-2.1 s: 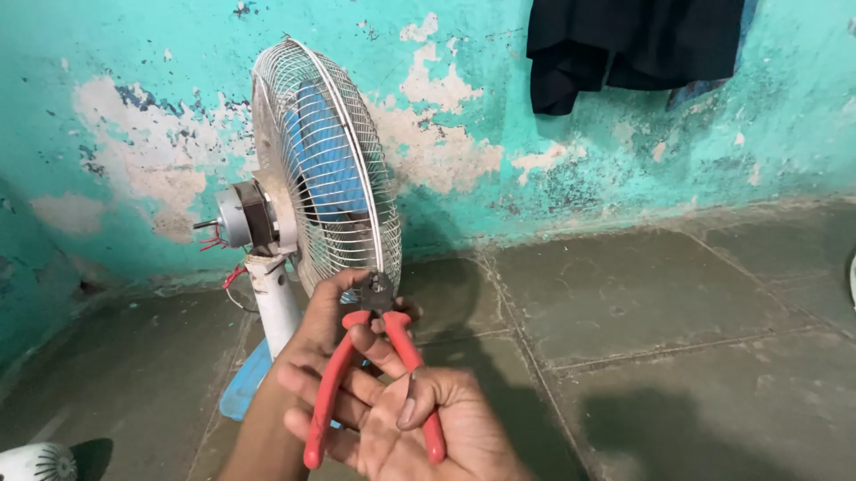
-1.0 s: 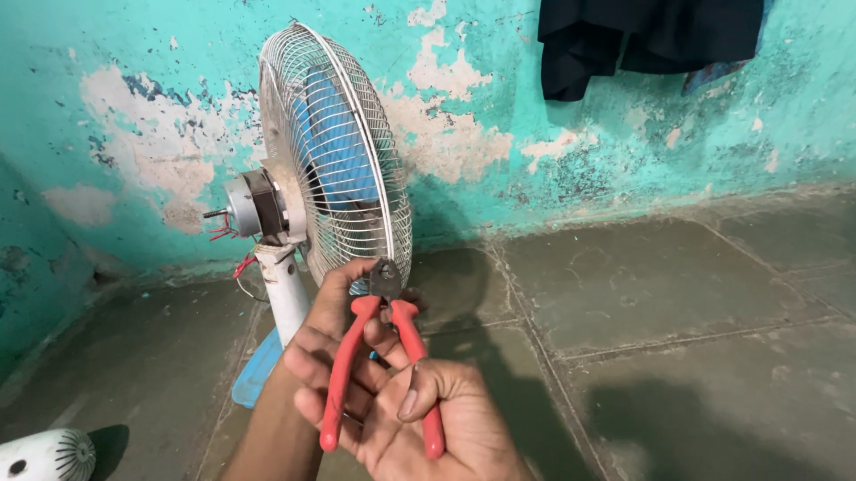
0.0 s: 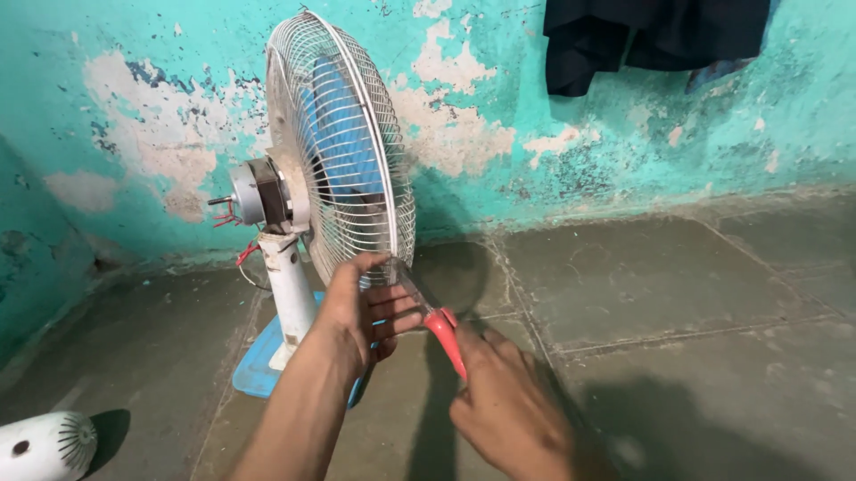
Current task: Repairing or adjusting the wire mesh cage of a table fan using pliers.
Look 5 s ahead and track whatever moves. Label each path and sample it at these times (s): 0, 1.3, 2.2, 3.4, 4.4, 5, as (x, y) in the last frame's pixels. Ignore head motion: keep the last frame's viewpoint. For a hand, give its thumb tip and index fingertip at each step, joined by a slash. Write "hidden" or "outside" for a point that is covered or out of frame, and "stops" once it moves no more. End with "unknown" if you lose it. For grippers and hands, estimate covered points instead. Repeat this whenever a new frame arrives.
red-handled pliers: (440, 325) (442, 333) (430, 340) (434, 341) (437, 363) (438, 348)
left hand: (383, 256)/(405, 289) (441, 261)/(443, 288) (422, 275)/(434, 299) (427, 277)/(446, 303) (435, 301)/(438, 323) (426, 298)/(448, 321)
right hand: (473, 398)/(460, 339) (457, 387)/(466, 394) (448, 375)/(449, 408) (474, 364)/(482, 430) (480, 390)/(446, 394) (454, 378)/(441, 395)

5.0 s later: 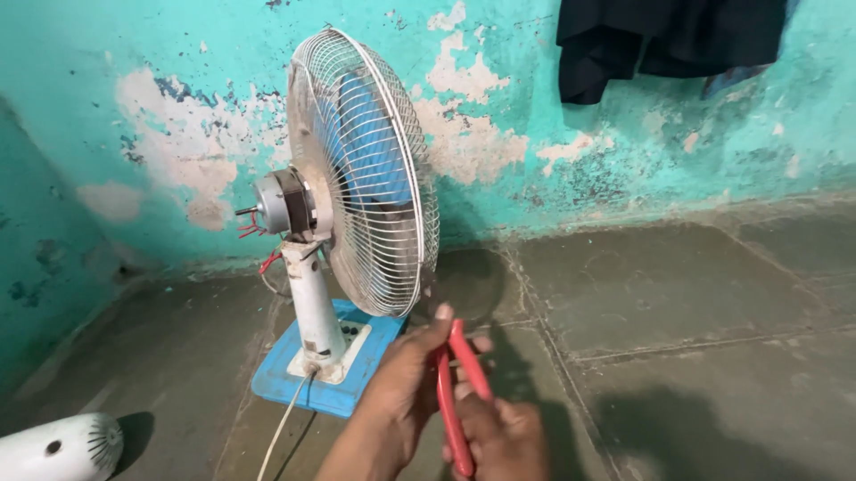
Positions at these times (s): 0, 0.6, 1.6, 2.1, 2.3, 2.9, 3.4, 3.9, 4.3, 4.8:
red-handled pliers: (453, 361) (462, 352) (461, 335) (458, 356) (473, 356) (486, 331) (470, 338) (462, 350) (422, 356) (429, 347)
left hand: (442, 311)/(464, 333) (446, 302)/(455, 329) (424, 291)/(463, 307) (415, 309)/(431, 318) (400, 290)/(399, 291) (418, 272)/(404, 270) (401, 274)/(408, 279) (386, 279)/(409, 296) (393, 285)/(406, 297) (386, 287)/(413, 301)
right hand: (470, 391)/(457, 409) (465, 397)/(480, 431) (507, 346)/(507, 396) (470, 392)/(487, 426) (510, 379)/(471, 391) (518, 414)/(501, 390) (518, 400)/(474, 385) (493, 401)/(442, 372) (453, 392)/(399, 358) (479, 381)/(419, 322)

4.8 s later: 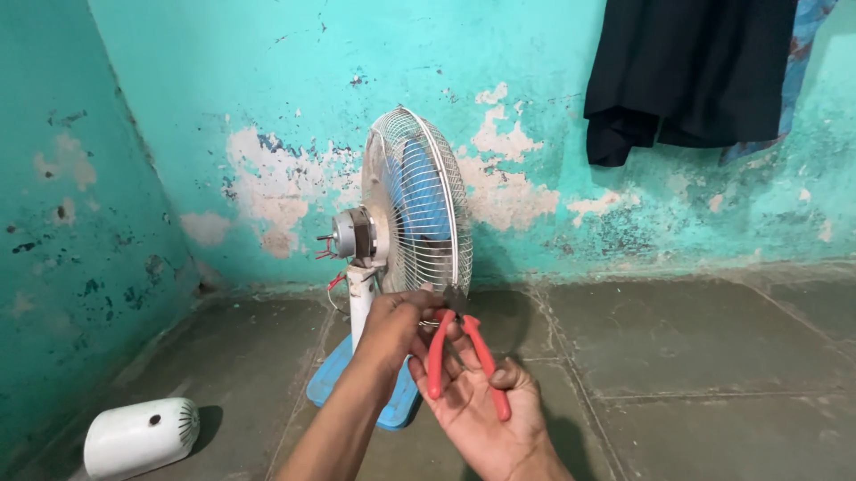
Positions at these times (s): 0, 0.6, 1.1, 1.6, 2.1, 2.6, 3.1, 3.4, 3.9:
red-handled pliers: (459, 341) (459, 337) (463, 334) (461, 332) (466, 377) (467, 356) (470, 345) (479, 345) (483, 356)
left hand: (426, 295)/(446, 309) (421, 285)/(443, 305) (421, 294)/(445, 314) (423, 309)/(445, 320) (417, 321)/(437, 321) (415, 311)/(436, 319) (418, 309)/(438, 321) (415, 315)/(435, 325) (408, 324)/(428, 330)
right hand: (497, 370)/(452, 322) (494, 367)/(461, 330) (494, 371)/(478, 358) (465, 390)/(490, 376) (507, 414)/(494, 410) (520, 403)/(475, 367) (518, 395)/(474, 352) (526, 396)/(502, 367) (500, 430)/(503, 374)

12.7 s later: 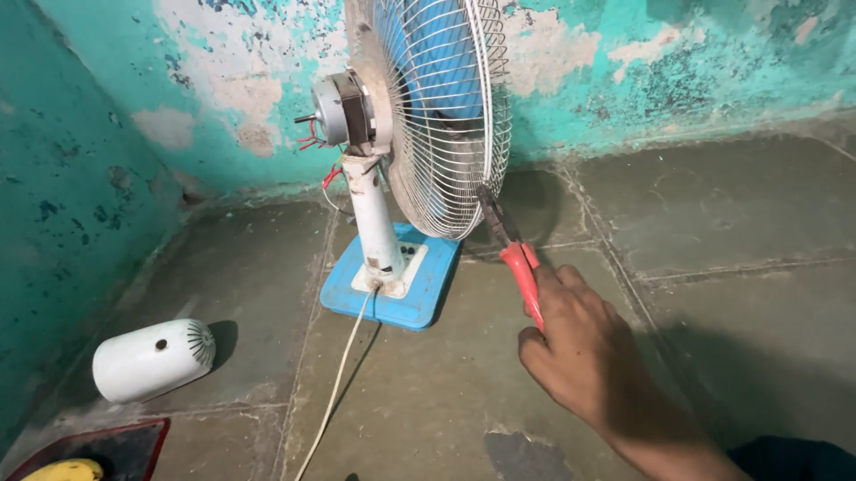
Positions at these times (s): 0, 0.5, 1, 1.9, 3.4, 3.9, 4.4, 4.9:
red-handled pliers: (519, 261) (518, 262) (514, 271) (487, 311) (497, 292) (465, 286) (439, 302) (461, 273)
blue and white table fan with wire cage: (405, 134) (405, 134) (405, 134) (397, 118) (417, 112) (431, 101) stops
right hand: (537, 331)/(536, 292) (540, 335)/(542, 294) (532, 338)/(526, 314) (507, 357)/(485, 328) (529, 369)/(473, 320) (516, 376)/(430, 292) (495, 366)/(412, 275) (498, 366)/(424, 278)

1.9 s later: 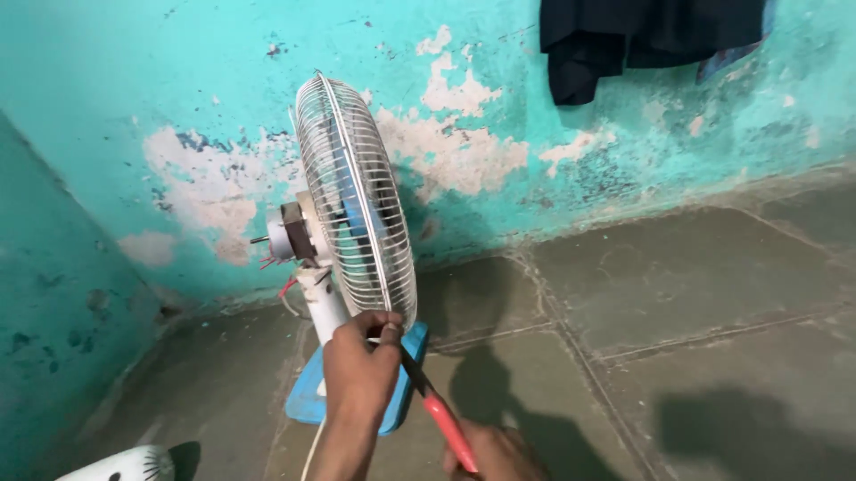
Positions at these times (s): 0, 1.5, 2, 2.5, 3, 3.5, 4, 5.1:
red-handled pliers: (439, 409) (436, 392) (394, 395) (361, 417) (381, 387) (398, 382) (452, 370) (429, 384)
left hand: (392, 326)/(394, 321) (377, 321)/(383, 305) (338, 308)/(344, 263) (384, 281)/(402, 196) (400, 285)/(377, 179) (401, 286)/(381, 178) stops
right hand: (460, 456)/(439, 426) (465, 471)/(418, 422) outside/(367, 402) (409, 477)/(341, 392) (412, 476)/(351, 394) (423, 480)/(397, 416) (480, 457)/(474, 381) (491, 471)/(443, 413)

